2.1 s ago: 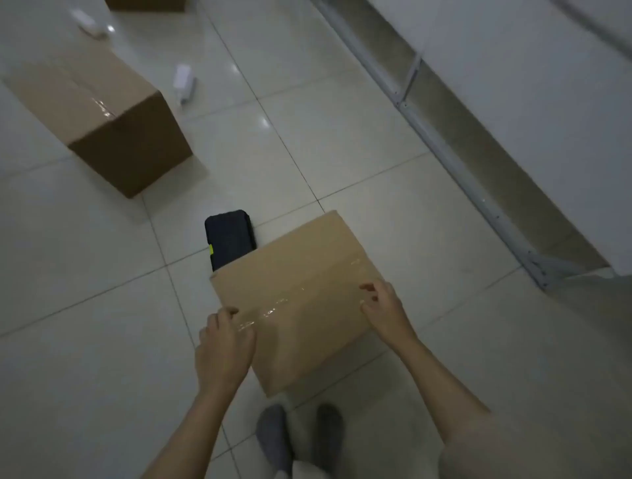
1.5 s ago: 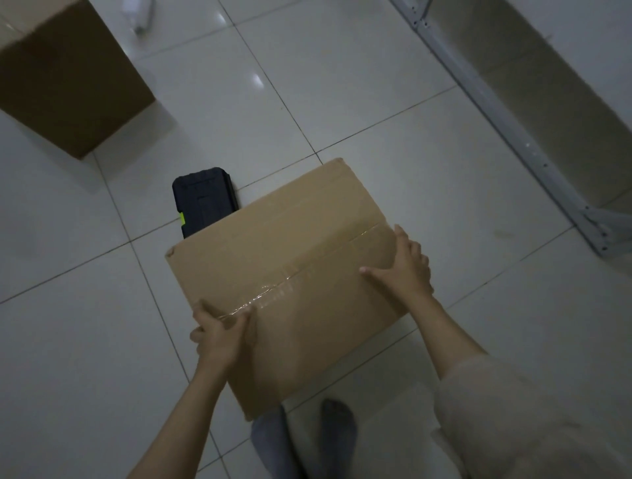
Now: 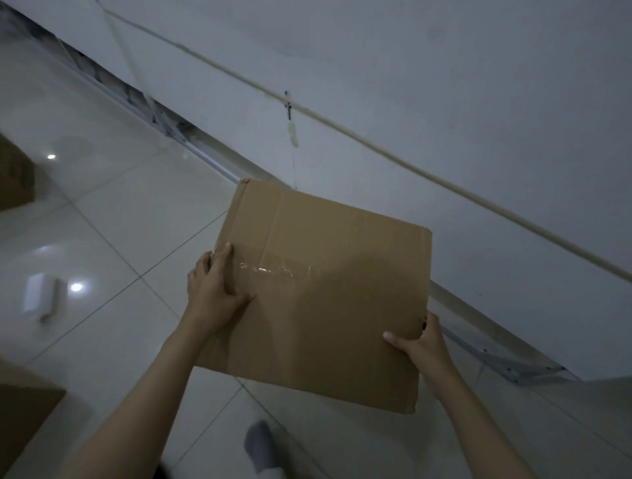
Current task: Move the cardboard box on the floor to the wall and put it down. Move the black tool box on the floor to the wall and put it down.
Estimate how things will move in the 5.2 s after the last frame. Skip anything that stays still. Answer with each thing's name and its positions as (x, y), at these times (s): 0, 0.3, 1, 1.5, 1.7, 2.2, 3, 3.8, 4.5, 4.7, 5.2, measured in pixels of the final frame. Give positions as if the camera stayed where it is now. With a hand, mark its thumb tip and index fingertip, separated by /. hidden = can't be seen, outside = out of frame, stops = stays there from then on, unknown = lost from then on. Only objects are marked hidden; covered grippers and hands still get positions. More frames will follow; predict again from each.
brown cardboard box: (321, 294) (323, 288) (322, 301) (320, 295) (328, 280) stops
black tool box with green latch: outside outside outside outside outside outside outside outside (200, 382) (188, 323) (165, 215)
left hand: (254, 287)/(229, 238) (265, 247)/(263, 213) (278, 245)/(276, 227) (273, 264)/(272, 255) (229, 246)/(227, 241) (17, 338)/(19, 333) outside outside (161, 397)/(140, 410) (144, 334)/(120, 345) (112, 204)/(97, 211)
right hand: (380, 329)/(411, 307) (355, 303)/(385, 296) (338, 296)/(366, 292) (334, 283)/(357, 278) (305, 255)/(315, 245) (178, 261)/(175, 257) outside outside/(167, 454) (216, 357)/(240, 345) (205, 296)/(231, 290) (188, 183)/(201, 195)

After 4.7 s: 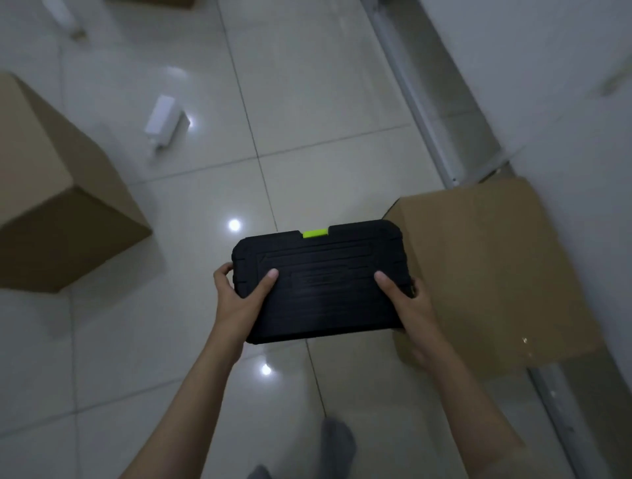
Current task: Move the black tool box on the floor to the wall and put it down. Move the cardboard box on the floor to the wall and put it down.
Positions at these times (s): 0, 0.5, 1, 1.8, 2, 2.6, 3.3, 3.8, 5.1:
black tool box with green latch: (321, 281) (368, 105) (411, 122) (395, 187) (388, 184) stops
brown cardboard box: (61, 193) (61, 193) (61, 193) (61, 193) (61, 193) (61, 193) (61, 193) (61, 193) outside
left hand: (271, 270)/(237, 262) (318, 57)/(288, 58) (381, 93)/(359, 93) (371, 167)/(363, 175) (373, 145)/(372, 152) outside outside outside outside
right hand: (378, 277)/(390, 270) (439, 79)/(431, 109) (472, 96)/(461, 134) (437, 169)/(429, 190) (424, 148)/(414, 164) outside (75, 36)/(84, 56) (1, 150)/(30, 142) outside/(56, 97)

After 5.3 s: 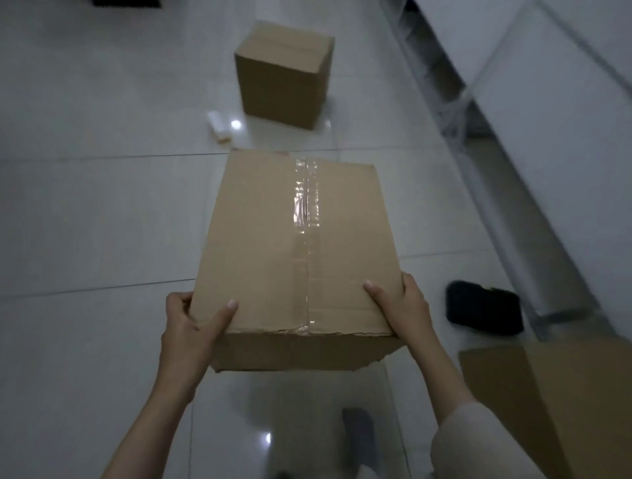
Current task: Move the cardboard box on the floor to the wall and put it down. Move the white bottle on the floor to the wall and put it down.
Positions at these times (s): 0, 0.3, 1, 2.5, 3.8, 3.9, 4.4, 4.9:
brown cardboard box: (299, 257) (614, 348) hidden outside hidden hidden hidden hidden
left hand: (244, 300)/(212, 295) (489, 385)/(445, 365) outside (491, 369)/(495, 357) (207, 37)/(221, 37) (213, 56)/(226, 56) (253, 171)/(259, 170) (260, 203)/(267, 200)
right hand: (379, 283)/(396, 276) outside unknown

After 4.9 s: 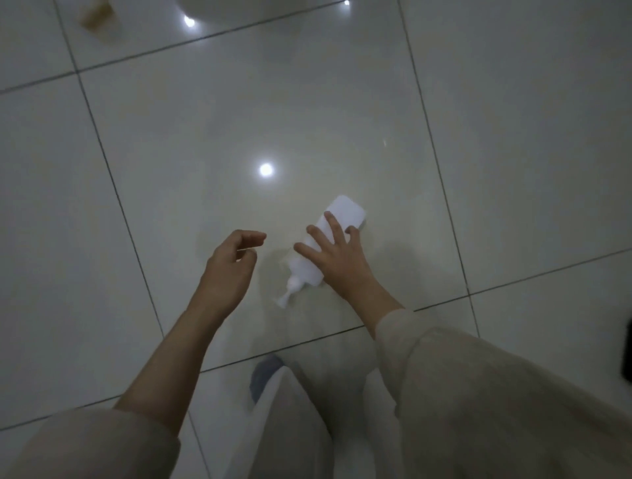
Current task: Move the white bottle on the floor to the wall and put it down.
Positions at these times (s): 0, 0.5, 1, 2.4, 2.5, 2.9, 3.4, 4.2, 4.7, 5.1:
white pump bottle: (326, 242) (506, 214) outside outside outside stops
white pump bottle with amber base: (95, 12) (95, 12) (95, 12) (95, 12) (95, 12) (95, 12) (95, 12) (95, 12) (95, 12) outside
left hand: (248, 250)/(263, 233) (608, 307)/(558, 159) outside outside outside unknown
right hand: (316, 272)/(298, 243) (630, 241)/outside unknown

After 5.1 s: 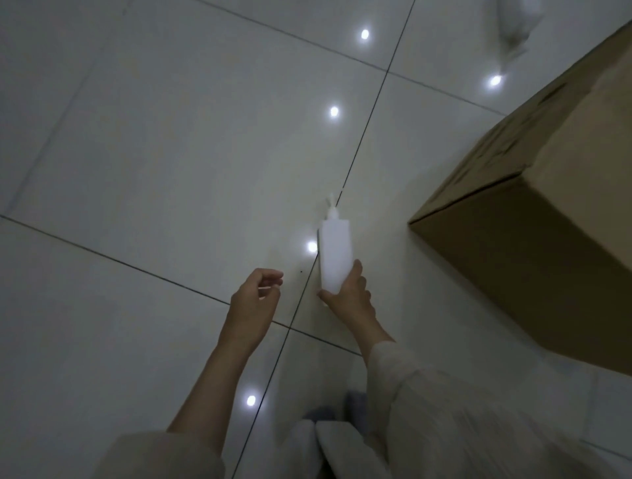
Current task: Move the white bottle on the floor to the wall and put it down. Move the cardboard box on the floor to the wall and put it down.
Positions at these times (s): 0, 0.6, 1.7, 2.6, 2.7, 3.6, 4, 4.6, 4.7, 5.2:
white pump bottle with amber base: (336, 255) (399, 216) hidden outside outside outside stops
brown cardboard box: (543, 212) (543, 212) (543, 212) (543, 212) (543, 212) (543, 212) (543, 212) (543, 212) (543, 212) (629, 199)
left hand: (273, 285)/(281, 276) (445, 155)/(396, 178) unknown
right hand: (318, 292)/(357, 263) (434, 269)/(432, 232) unknown

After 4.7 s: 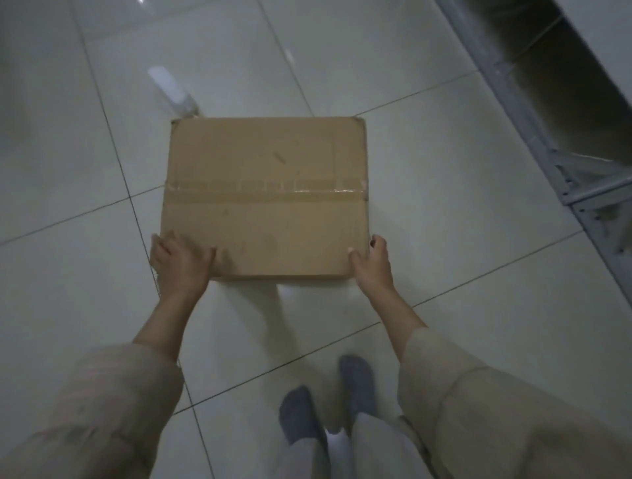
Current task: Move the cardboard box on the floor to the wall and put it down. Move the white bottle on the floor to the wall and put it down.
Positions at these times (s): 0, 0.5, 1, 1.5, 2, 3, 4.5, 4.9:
brown cardboard box: (265, 198) (274, 193) (512, 231) outside outside (494, 147) stops
white pump bottle: (172, 90) (172, 90) (172, 90) (172, 90) (172, 90) (172, 90) (149, 48) outside
left hand: (211, 245)/(164, 233) (219, 240)/(189, 243) (461, 236)/(430, 219) outside outside (185, 21)/(197, 20) (113, 68)/(119, 59) outside
right hand: (351, 248)/(371, 236) (375, 230)/(380, 224) (629, 335)/(615, 329) outside outside (321, 104)/(314, 89) (155, 50)/(156, 56) outside

